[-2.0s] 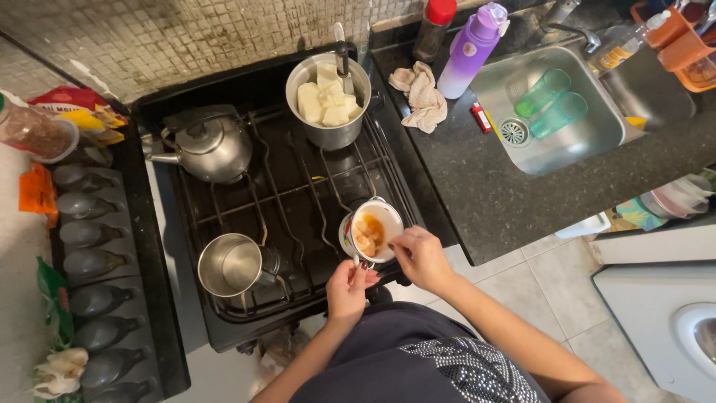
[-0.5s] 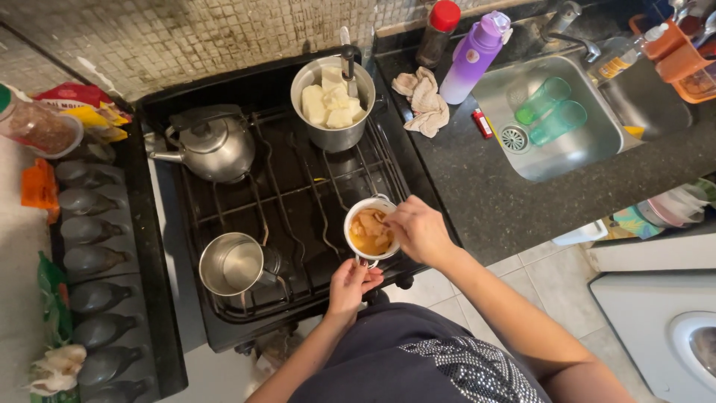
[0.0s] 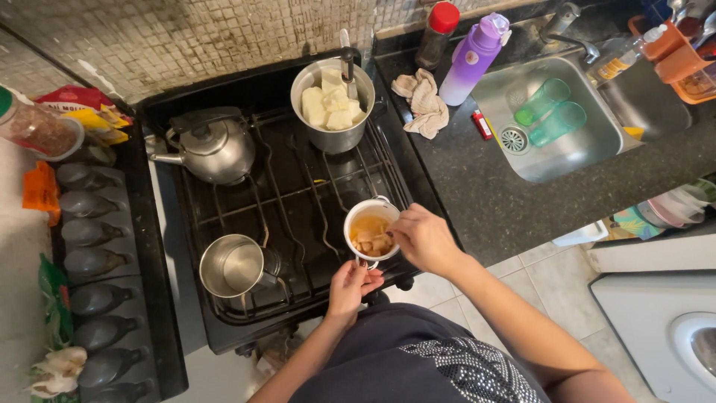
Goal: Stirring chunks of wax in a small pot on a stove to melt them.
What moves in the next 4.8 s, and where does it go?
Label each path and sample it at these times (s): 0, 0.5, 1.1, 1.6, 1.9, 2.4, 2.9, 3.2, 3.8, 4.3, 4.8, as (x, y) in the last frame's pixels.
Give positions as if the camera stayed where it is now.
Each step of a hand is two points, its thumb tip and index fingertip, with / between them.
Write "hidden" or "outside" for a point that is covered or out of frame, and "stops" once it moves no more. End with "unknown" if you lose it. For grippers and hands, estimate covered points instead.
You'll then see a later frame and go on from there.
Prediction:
wooden stirring stick: (384, 236) (379, 219) (381, 237) (378, 235) (377, 233) hidden hidden hidden (376, 225) (371, 236) (365, 243)
right hand: (399, 236)/(393, 230) (397, 220)/(391, 216) (390, 241)/(386, 235) (390, 240)/(385, 234) (390, 237)/(385, 231) (368, 248)/(367, 239) (368, 238)/(363, 232) (392, 231)/(390, 225) (388, 230)/(385, 222) (385, 244)/(379, 237) (377, 248)/(372, 239)

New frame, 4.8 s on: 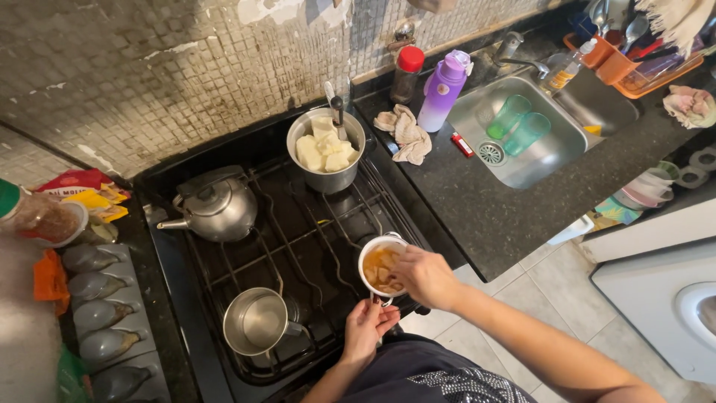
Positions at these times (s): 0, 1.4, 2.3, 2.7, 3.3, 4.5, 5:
wooden stirring stick: (390, 276) (391, 259) (378, 255) (381, 265) (378, 278) (378, 272) (386, 262)
right hand: (403, 279)/(396, 271) (404, 260)/(400, 253) (393, 262)/(389, 254) (389, 281)/(382, 276) (390, 280)/(384, 274) (388, 275)/(384, 269) (400, 266)/(397, 263)

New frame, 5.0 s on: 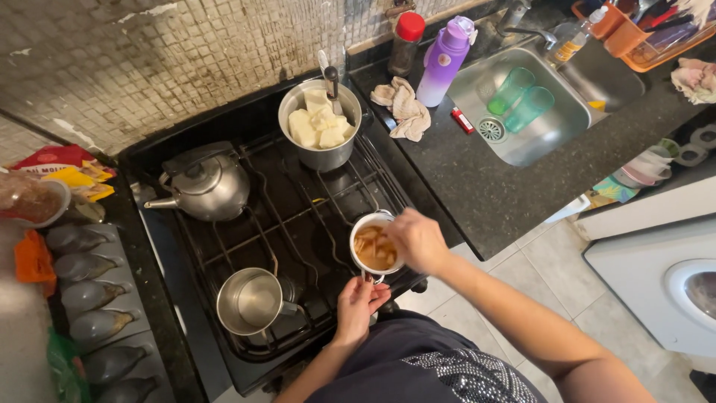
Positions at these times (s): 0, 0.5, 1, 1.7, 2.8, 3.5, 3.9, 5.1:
small white enamel pot: (377, 244) (378, 245) (382, 241) (389, 244) stops
right hand: (395, 239)/(392, 236) (402, 225)/(399, 223) (405, 245)/(400, 241) (406, 230)/(400, 225) (399, 228)/(398, 228) (388, 212)/(385, 217) (387, 206)/(386, 214) (392, 231)/(383, 229)

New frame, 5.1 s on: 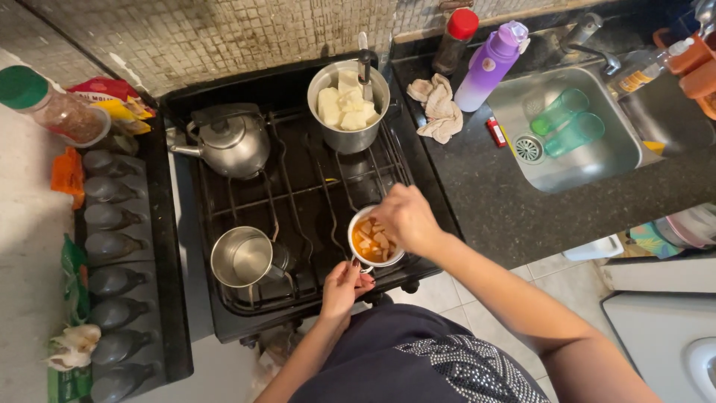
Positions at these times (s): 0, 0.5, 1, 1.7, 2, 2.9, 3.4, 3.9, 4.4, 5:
small white enamel pot: (376, 236) (374, 234) (376, 234) (375, 234) (374, 233) (393, 228) stops
wooden stirring stick: (373, 224) (384, 217) (390, 228) (383, 234) (370, 241) (408, 228) stops
left hand: (355, 263)/(363, 270) (356, 262)/(364, 268) (363, 263)/(370, 270) (365, 263)/(371, 271) (364, 263)/(371, 270) (368, 252)/(377, 260) (364, 262)/(376, 270) (373, 260)/(379, 262) (370, 259)/(377, 265) (377, 255)/(384, 260)
right hand: (383, 222)/(375, 218) (398, 219)/(395, 215) (401, 223)/(398, 221) (393, 237)/(388, 231) (382, 244)/(374, 238) (426, 236)/(423, 228) (427, 235)/(425, 226) (427, 236)/(424, 227) stops

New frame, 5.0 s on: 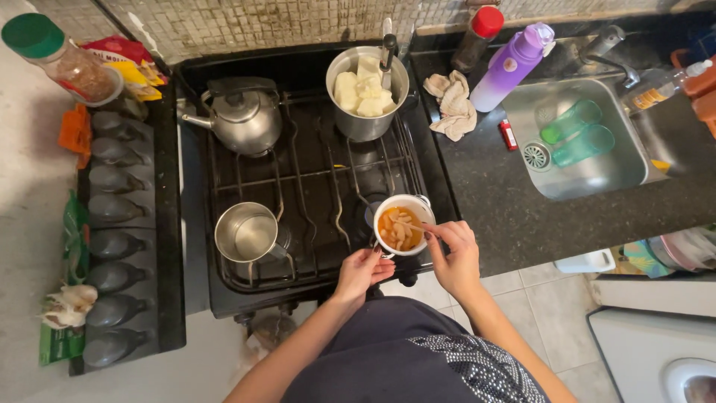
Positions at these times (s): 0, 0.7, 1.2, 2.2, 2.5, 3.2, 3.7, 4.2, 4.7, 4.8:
wooden stirring stick: (413, 226) (415, 211) (417, 209) (412, 208) (410, 207) (409, 207) (410, 206) (409, 206) (406, 208) (406, 213)
right hand: (428, 235)/(425, 226) (438, 215)/(433, 209) (436, 204)/(430, 200) (426, 200)/(421, 198) (424, 202)/(420, 199) (424, 201)/(420, 200) (424, 200)/(421, 199) (425, 200)/(421, 199) (422, 205)/(418, 202) (421, 207)/(417, 206)

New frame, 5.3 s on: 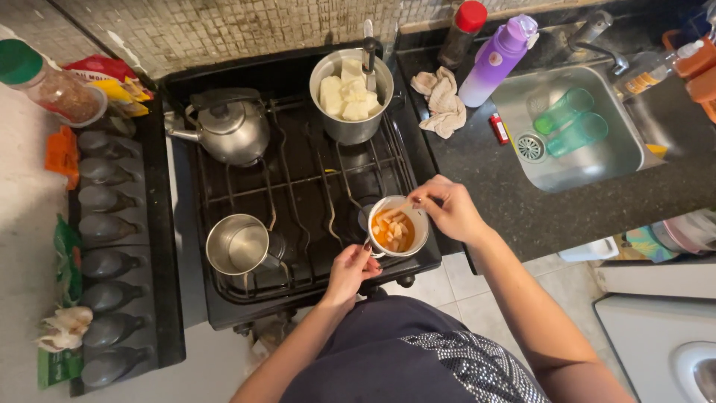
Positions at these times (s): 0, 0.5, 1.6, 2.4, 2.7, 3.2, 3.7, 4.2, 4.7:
wooden stirring stick: (398, 209) (393, 218) (386, 233) (392, 235) (396, 229) (391, 234) (396, 219) (393, 243) (398, 221)
right hand: (416, 200)/(412, 199) (400, 207)/(393, 202) (401, 240)/(391, 234) (406, 235)/(399, 228) (412, 234)/(406, 227) (407, 238)/(399, 230) (414, 219)/(408, 215) (410, 243)/(402, 235) (412, 223)/(404, 214)

